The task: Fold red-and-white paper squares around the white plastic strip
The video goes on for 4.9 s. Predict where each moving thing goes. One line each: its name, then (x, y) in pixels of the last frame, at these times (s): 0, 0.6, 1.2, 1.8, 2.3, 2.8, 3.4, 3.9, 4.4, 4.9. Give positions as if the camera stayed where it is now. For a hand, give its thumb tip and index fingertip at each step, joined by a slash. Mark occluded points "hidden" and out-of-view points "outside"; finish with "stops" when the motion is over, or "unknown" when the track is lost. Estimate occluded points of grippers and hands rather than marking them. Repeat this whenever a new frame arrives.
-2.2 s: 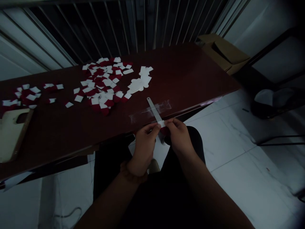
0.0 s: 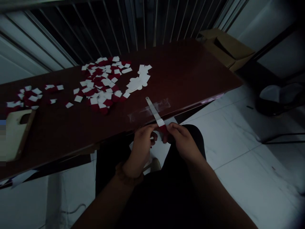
red-and-white paper piece: (162, 126) (161, 125) (161, 125) (162, 126) (162, 126) (186, 166) (102, 106) hidden hidden hidden
red-and-white paper piece: (69, 105) (69, 105) (69, 105) (69, 105) (69, 105) (69, 105) (69, 105) (69, 105) (70, 113) (156, 143)
left hand: (155, 126)/(159, 128) (157, 122)/(158, 132) (157, 121)/(160, 128) (161, 125)/(166, 123) (159, 123)/(165, 122) (184, 161)/(190, 165) (108, 110)/(108, 107) (98, 113)/(101, 112) (69, 116)/(72, 115) (158, 141)/(158, 143)
right hand: (166, 125)/(167, 135) (165, 123)/(167, 134) (165, 124)/(166, 134) (160, 132)/(163, 136) unknown

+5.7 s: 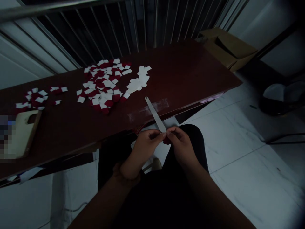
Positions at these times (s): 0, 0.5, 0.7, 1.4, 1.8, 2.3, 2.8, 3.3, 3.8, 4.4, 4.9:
red-and-white paper piece: (165, 137) (165, 131) (164, 129) (162, 126) (161, 126) (161, 126) (161, 125) (160, 127) stops
left hand: (167, 133)/(166, 138) (165, 128)/(164, 134) (163, 123)/(161, 130) (160, 122)/(166, 124) (158, 121)/(164, 122) (161, 120)/(165, 121) (162, 121)/(167, 125) (133, 91)/(134, 88) (132, 91)/(134, 89) (132, 89)/(134, 89) (122, 77)/(125, 77)
right hand: (166, 131)/(167, 135) (166, 127)/(167, 131) (170, 124)/(170, 127) (162, 130)/(162, 134) (161, 131)/(161, 134) (160, 131)/(159, 134) (158, 130)/(158, 131) (158, 133)/(157, 135) stops

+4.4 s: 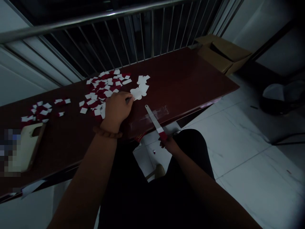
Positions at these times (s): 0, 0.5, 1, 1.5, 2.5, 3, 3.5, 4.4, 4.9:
white paper square: hidden (126, 90) (137, 96) (152, 115) (158, 126) (159, 128) stops
left hand: (133, 99)/(135, 98) (123, 88)/(126, 87) (134, 96)/(136, 89) (151, 118)/(155, 108) (152, 123)/(158, 123) (150, 124)/(157, 126) (152, 125)/(158, 128) stops
right hand: (160, 139)/(159, 141) (160, 138)/(159, 141) (160, 138)/(159, 141) (161, 136)/(159, 139) (160, 128)/(154, 134) (160, 129)/(154, 136) (160, 129)/(156, 138) (162, 127)/(160, 135) (163, 127)/(156, 137)

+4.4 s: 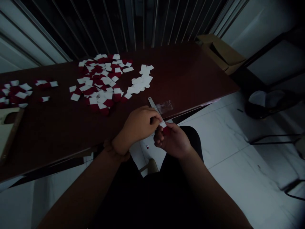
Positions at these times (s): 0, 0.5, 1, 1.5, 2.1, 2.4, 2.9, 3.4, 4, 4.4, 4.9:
left hand: (155, 119)/(161, 123) (155, 118)/(161, 123) (155, 118)/(161, 123) (157, 118)/(164, 122) (163, 126)/(160, 134) (162, 127)/(161, 133) (159, 125)/(158, 132) (162, 124)/(159, 134) (159, 125)/(156, 135) (165, 126)/(163, 133) (158, 126)/(161, 131)
right hand: (164, 122)/(163, 130) (167, 122)/(158, 132) (164, 128)/(159, 134) (165, 122)/(160, 130) (166, 122)/(167, 127) (169, 123)/(168, 129) (169, 126)/(168, 130) (171, 122)/(172, 131) (167, 126)/(166, 133) (166, 124)/(168, 134) (170, 121)/(173, 130)

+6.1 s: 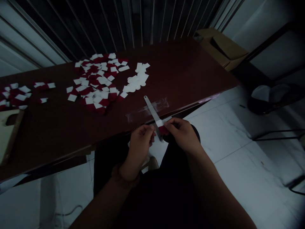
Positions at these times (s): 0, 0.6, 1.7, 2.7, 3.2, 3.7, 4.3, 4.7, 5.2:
red-and-white paper piece: (161, 127) (160, 127) (161, 127) (160, 127) (139, 152) hidden hidden hidden hidden
white paper square: (160, 123) (159, 123) (160, 123) (159, 125) (138, 148) hidden hidden hidden hidden
red-and-white paper piece: (43, 100) (43, 100) (43, 100) (43, 100) (43, 100) (43, 100) (43, 100) (48, 108) (60, 121)
left hand: (154, 126)/(155, 132) (158, 124)/(155, 133) (159, 124)/(161, 125) (162, 129)/(164, 133) (139, 149)/(142, 151) (64, 137)/(70, 137) (37, 111)/(45, 111) (42, 111)/(47, 112) (61, 128)/(65, 126)
right hand: (164, 122)/(166, 129) (165, 121)/(165, 126) (166, 122)/(160, 120) (163, 128)/(165, 134) (166, 150)/(166, 160) (157, 147)/(157, 151) (152, 146)/(152, 149) (152, 148)/(151, 150) (149, 147)/(149, 150)

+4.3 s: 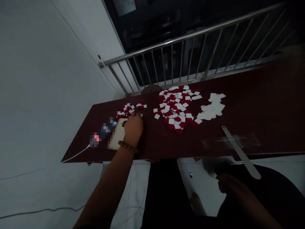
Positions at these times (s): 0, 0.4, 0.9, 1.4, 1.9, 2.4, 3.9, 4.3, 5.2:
red-and-white paper piece: (141, 115) (143, 116) (158, 128) (251, 175) (259, 176) (254, 167) (241, 159) (239, 160) (230, 159)
left hand: (140, 117)/(140, 118) (142, 118)/(142, 118) (159, 133)/(160, 132) (252, 174)/(247, 176) (261, 175)/(256, 177) (255, 164)/(251, 169) (252, 157)/(254, 162) (254, 169)/(255, 173) (228, 121)/(224, 121)
right hand: (221, 178)/(217, 180) (221, 180)/(216, 181) (217, 177)/(215, 180) (255, 174)/(253, 179) (263, 173)/(264, 181) (256, 162)/(259, 170) (220, 167)/(217, 170) (216, 171)/(213, 173) (228, 169)/(224, 170)

